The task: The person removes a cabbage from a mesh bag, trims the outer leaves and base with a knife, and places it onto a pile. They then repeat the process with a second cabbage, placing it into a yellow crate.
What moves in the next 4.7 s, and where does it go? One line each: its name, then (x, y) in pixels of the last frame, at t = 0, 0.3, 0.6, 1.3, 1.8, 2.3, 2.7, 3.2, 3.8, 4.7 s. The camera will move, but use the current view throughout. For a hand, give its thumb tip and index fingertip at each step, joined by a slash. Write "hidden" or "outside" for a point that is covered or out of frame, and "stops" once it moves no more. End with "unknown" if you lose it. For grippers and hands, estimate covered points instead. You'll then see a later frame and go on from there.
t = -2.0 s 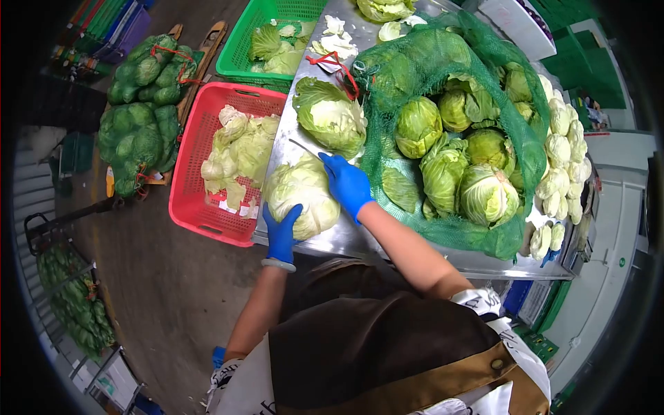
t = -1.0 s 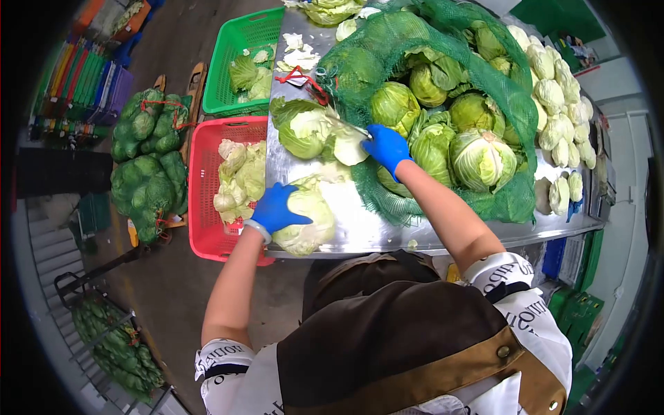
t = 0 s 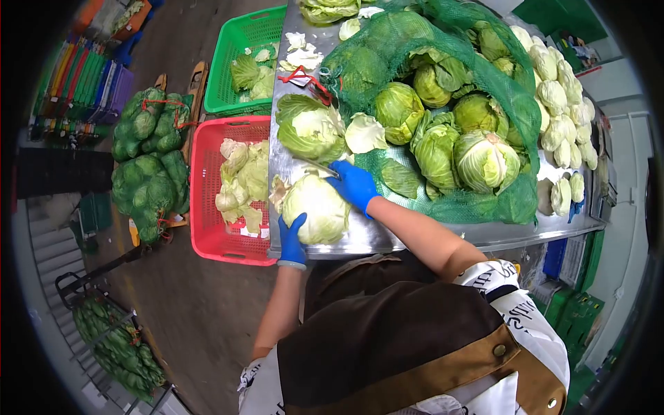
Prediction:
curved knife: (320, 166) (338, 144) (338, 157) (328, 209) (334, 205) (354, 180) (338, 171) (359, 187) (361, 189) (400, 227)
pale cabbage head: (314, 210) (297, 199) (314, 212) (310, 214) (312, 213) (308, 219) (303, 199) (299, 200) (278, 210) (366, 195)
left hand: (302, 217)/(292, 207) (278, 226)/(277, 206) (296, 235)/(272, 197) (304, 210)/(284, 203) (306, 207)/(284, 201) (293, 235)/(284, 216) (287, 219)/(267, 201) (277, 224)/(267, 202) (278, 222)/(277, 199) (262, 194)/(253, 170)
right hand: (334, 174)/(333, 164) (340, 169)/(342, 154) (334, 195)/(330, 171) (352, 226)/(340, 209) (363, 219)/(348, 200) (367, 191)/(363, 184) (334, 207)/(340, 177) (344, 200)/(350, 167) (357, 199)/(358, 186) (407, 193)/(383, 188)

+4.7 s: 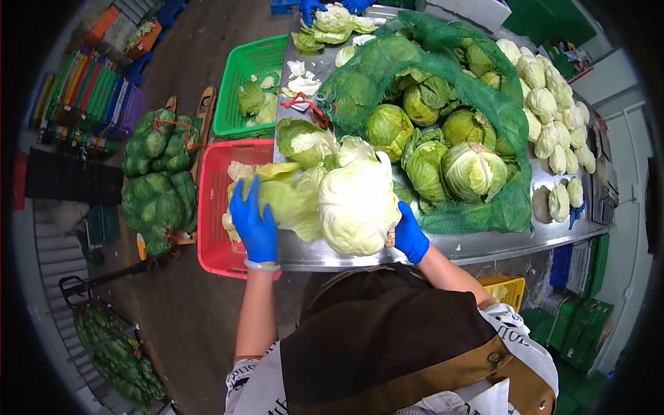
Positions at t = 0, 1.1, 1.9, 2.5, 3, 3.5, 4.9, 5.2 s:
curved knife: (391, 237) hidden (334, 224) (330, 202) (336, 196) (367, 199) (501, 227) (508, 215)
pale cabbage head: (358, 207) (338, 231) (328, 238) (325, 242) (308, 212) (301, 213) (460, 252) (473, 252)
large ragged cabbage leaf: (282, 197) (287, 129) stops
long light green cabbage leaf: hidden hidden hidden hidden hidden (351, 220) (344, 208) (344, 208)
left hand: (262, 202)/(254, 180) (302, 254)/(309, 230) (316, 236)/(314, 229) (317, 251)/(305, 232) (296, 232)/(280, 210) (274, 224)/(287, 207) (460, 250)/(460, 220) (497, 202)/(495, 202)
right hand: (396, 204)/(374, 201) (352, 237)/(348, 211) (359, 234)/(343, 223) (337, 210)/(340, 197) (339, 213)/(345, 192) (365, 208)/(369, 198) (464, 262)/(460, 231) (484, 246)/(478, 227)

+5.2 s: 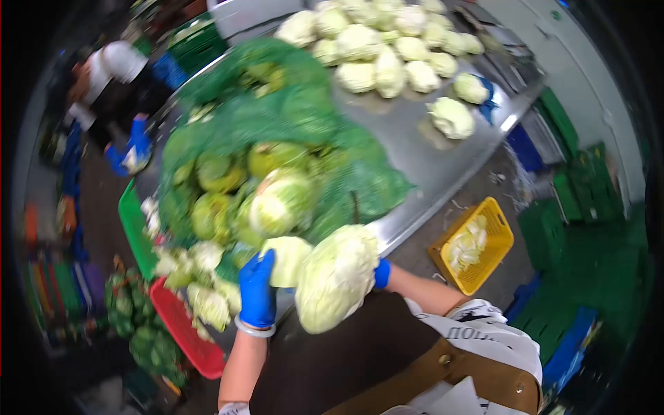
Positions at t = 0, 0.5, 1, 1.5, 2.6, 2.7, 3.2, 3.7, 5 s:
curved knife: (356, 210) (427, 150) (464, 118) (292, 154) (208, 321) (208, 324) (209, 315) hidden hidden
pale cabbage head: (336, 277) (422, 168) (465, 90) (455, 85) stops
green-white cabbage head: (282, 202) (282, 202) (282, 202) (276, 208) (189, 346) (197, 341) (196, 332) (194, 329) (209, 325)
flat pale cabbage leaf: (287, 260) (229, 210) stops
left hand: (269, 253)/(278, 247) (186, 268)/(177, 265) (239, 256)/(232, 249) (262, 228)/(266, 224) (205, 346)/(172, 343) (214, 343)/(180, 333) (209, 333)/(180, 328) (203, 329)/(176, 321) (206, 330)/(193, 337)
right hand: (338, 267)/(328, 248) (447, 171)/(428, 164) (471, 100)/(465, 98) (305, 187)/(283, 170) (217, 326)/(208, 318) (220, 332)/(211, 323) (221, 322)/(219, 317) (222, 318)/(223, 315) (196, 302)/(189, 295)

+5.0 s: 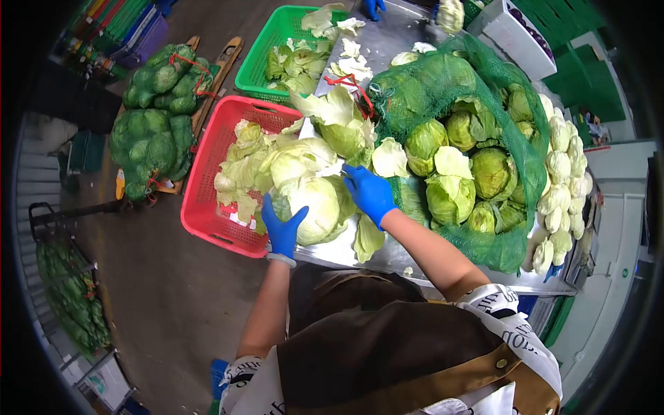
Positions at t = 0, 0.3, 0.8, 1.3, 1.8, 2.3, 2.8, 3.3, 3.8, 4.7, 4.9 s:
curved knife: hidden (315, 173) (325, 158) (338, 192) (335, 187) (332, 182) (315, 199) (308, 192) (340, 135) (345, 165) (337, 165)
green-white cabbage head: (311, 207) (313, 211) (313, 209) (315, 210) (318, 213) (316, 209) (316, 205) (315, 201) (326, 203) (322, 205) (317, 209)
left hand: (306, 209)/(266, 195) (313, 203)/(265, 190) (302, 205)/(267, 177) (315, 215)/(278, 191) (316, 227)/(293, 189) (324, 226)/(290, 210) (312, 214)/(279, 182) (308, 208)/(279, 185) (326, 223)/(295, 189) (310, 179)/(301, 158) (328, 195)/(315, 174)
right hand: (346, 182)/(342, 167) (319, 186)/(313, 176) (340, 181)/(337, 158) (339, 202)/(346, 195) (346, 164)/(344, 153) (329, 206)/(343, 187) (345, 203)/(326, 193) (341, 194)/(315, 183) (345, 155)/(346, 150) (349, 189)/(352, 184) (345, 191)/(347, 184)

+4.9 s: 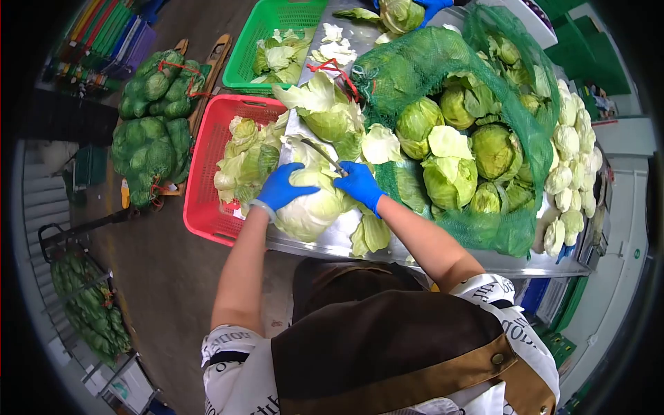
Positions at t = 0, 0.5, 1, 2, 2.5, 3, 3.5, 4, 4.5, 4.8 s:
curved knife: (325, 156) (329, 184) (305, 180) (362, 156) (403, 181) (394, 193) (399, 169) (356, 201) (340, 205) (336, 198)
green-white cabbage head: (309, 202) (305, 208) (308, 199) (314, 192) (351, 223) (349, 223) (320, 199) (327, 218) stops
left hand: (316, 188)/(303, 166) (280, 188)/(273, 190) (285, 185)/(281, 188) (283, 211)/(268, 185) (292, 211)/(288, 204) (329, 233)/(317, 191) (286, 215)/(290, 195) (320, 216)/(306, 199) (320, 211)/(306, 204) (327, 211)/(304, 210)
right hand: (335, 182)/(337, 174) (344, 200)/(342, 187) (328, 191)/(319, 176) (341, 189)/(339, 179) (384, 209)/(371, 204) (380, 224)/(376, 212) (385, 202)/(380, 179) (367, 220)/(364, 202) (370, 223)/(353, 204) (363, 212)/(350, 192)

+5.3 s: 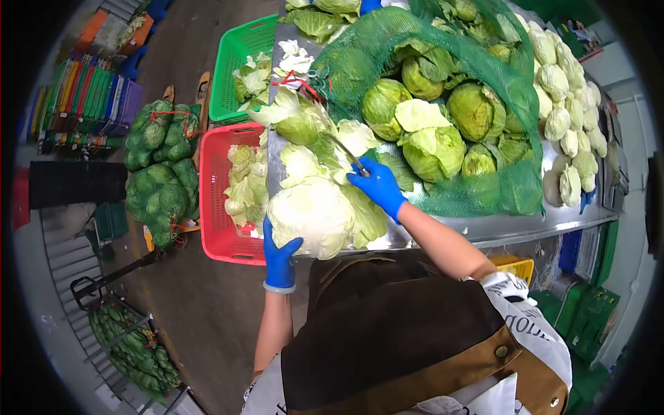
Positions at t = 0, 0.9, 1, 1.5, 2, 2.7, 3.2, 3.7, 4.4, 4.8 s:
curved knife: (348, 154) (349, 237) (351, 238) (378, 202) (361, 156) (277, 184) (383, 155) (335, 165) (379, 186) (395, 244)
green-white cabbage head: (310, 217) (319, 241) (317, 241) (321, 238) (303, 209) (280, 200) (276, 206) (282, 195) (327, 225) (321, 245)
left hand: (300, 239)/(275, 209) (308, 249)/(293, 233) (306, 249)/(292, 232) (310, 252)/(292, 230) (281, 247)/(269, 206) (259, 216)/(264, 187) (293, 221)/(283, 199) (301, 217)/(285, 188) (291, 252)/(284, 211) (307, 265)/(291, 232)
right hand: (348, 178)/(353, 168) (372, 253)/(374, 246) (376, 254)/(377, 246) (380, 217)/(384, 214) (350, 199)/(351, 173) (293, 251)/(289, 174) (361, 194)/(362, 186) (318, 196)/(319, 156) (375, 208)/(352, 213) (381, 249)/(377, 230)

